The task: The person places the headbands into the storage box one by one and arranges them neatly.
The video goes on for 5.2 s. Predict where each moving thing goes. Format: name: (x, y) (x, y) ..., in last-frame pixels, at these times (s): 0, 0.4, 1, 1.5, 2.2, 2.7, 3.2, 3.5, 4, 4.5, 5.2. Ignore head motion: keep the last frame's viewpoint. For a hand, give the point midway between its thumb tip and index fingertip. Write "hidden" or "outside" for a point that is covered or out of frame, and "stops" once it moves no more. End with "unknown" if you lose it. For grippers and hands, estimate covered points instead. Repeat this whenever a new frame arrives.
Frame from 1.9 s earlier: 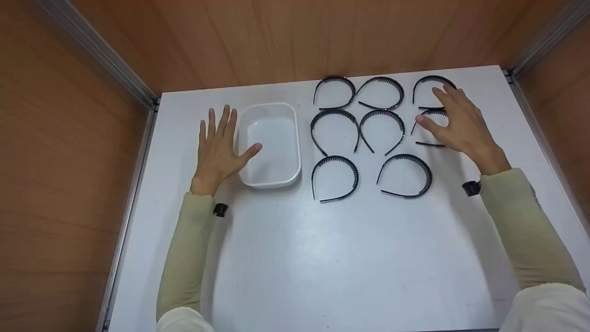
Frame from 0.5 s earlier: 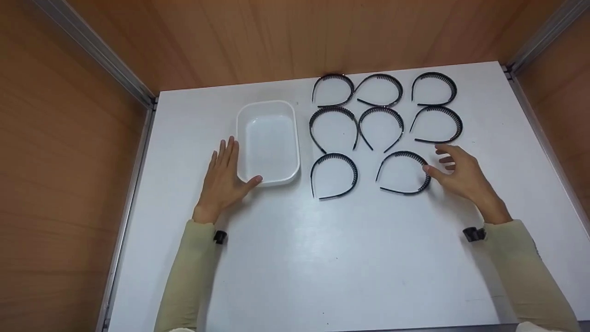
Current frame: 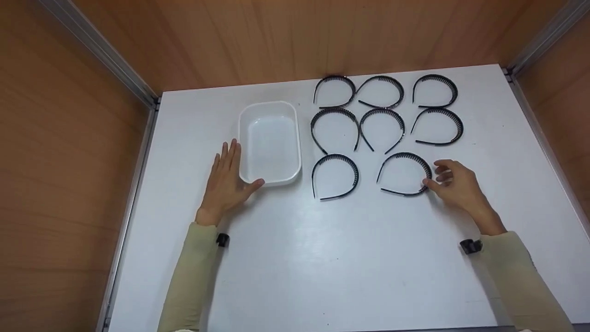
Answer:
black toothed headband: (406, 174) (406, 174) (409, 176) (410, 178) (409, 175) (398, 166) (379, 156) (367, 149) (348, 140) (326, 132) (297, 130)
right hand: (425, 173) (424, 179) (427, 177) (430, 175) (430, 167) (418, 154) (398, 141) (385, 132) (365, 123) (342, 113) (311, 110)

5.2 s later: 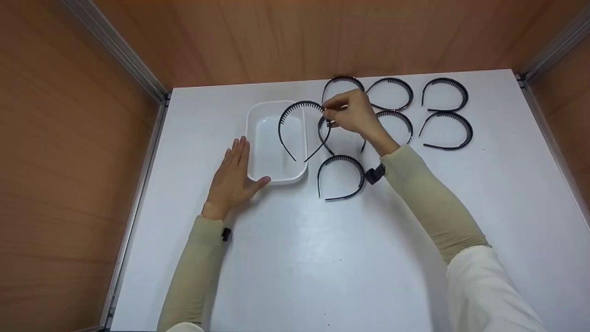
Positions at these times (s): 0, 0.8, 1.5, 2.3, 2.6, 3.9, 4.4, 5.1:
black toothed headband: (304, 130) (282, 137) (278, 142) (276, 144) stops
right hand: (320, 110) (294, 116) (288, 124) (282, 125) (282, 125) (294, 124) (311, 127) (333, 143)

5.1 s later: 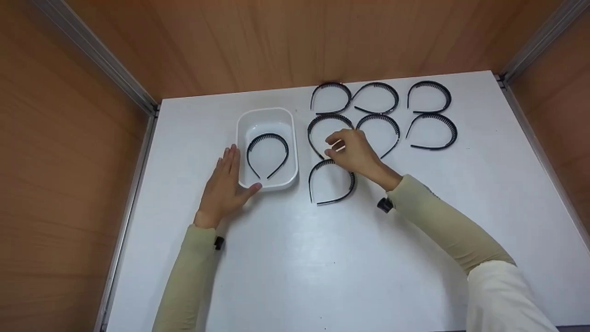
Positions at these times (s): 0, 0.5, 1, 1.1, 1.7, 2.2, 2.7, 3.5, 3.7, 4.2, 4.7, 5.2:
black toothed headband: (332, 182) (332, 182) (332, 182) (332, 182) (332, 180) (333, 184) (335, 186) (332, 174) (330, 170) (324, 162) (312, 153) (296, 143)
right hand: (322, 148) (333, 157) (345, 165) (345, 167) (345, 174) (346, 174) (346, 173) (345, 158) (343, 155) (337, 146) (324, 136) (308, 125)

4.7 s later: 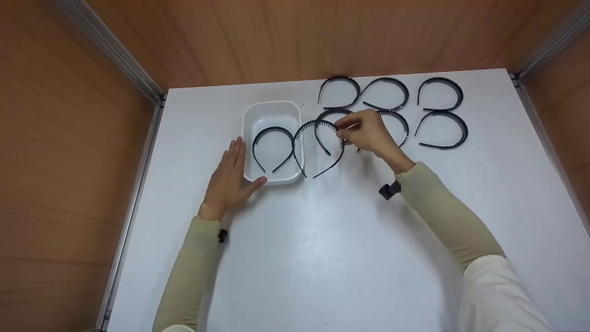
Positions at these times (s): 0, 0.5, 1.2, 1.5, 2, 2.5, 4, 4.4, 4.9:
black toothed headband: (319, 148) (303, 138) (283, 132) (277, 132) (274, 136) (271, 142) (273, 146) stops
right hand: (332, 131) (316, 120) (295, 113) (288, 113) (285, 118) (279, 121) (280, 126) (280, 125) (282, 122)

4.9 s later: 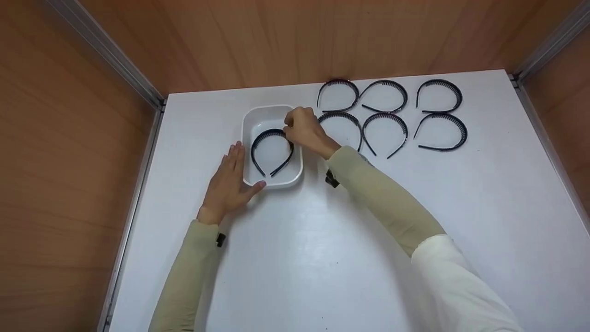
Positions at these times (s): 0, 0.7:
right hand: (281, 126) (306, 116)

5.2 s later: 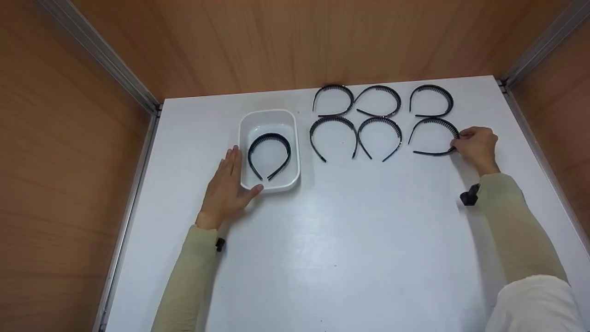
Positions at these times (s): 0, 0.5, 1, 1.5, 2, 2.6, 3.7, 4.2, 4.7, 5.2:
black toothed headband: (435, 136) (435, 138) (434, 139) (431, 136) (424, 132) (406, 130) (374, 130) (357, 130) (343, 126) (321, 130)
right hand: (453, 139) (455, 138) (452, 133) (449, 126) (442, 120) (423, 116) (388, 113) (371, 111) (356, 108) (334, 111)

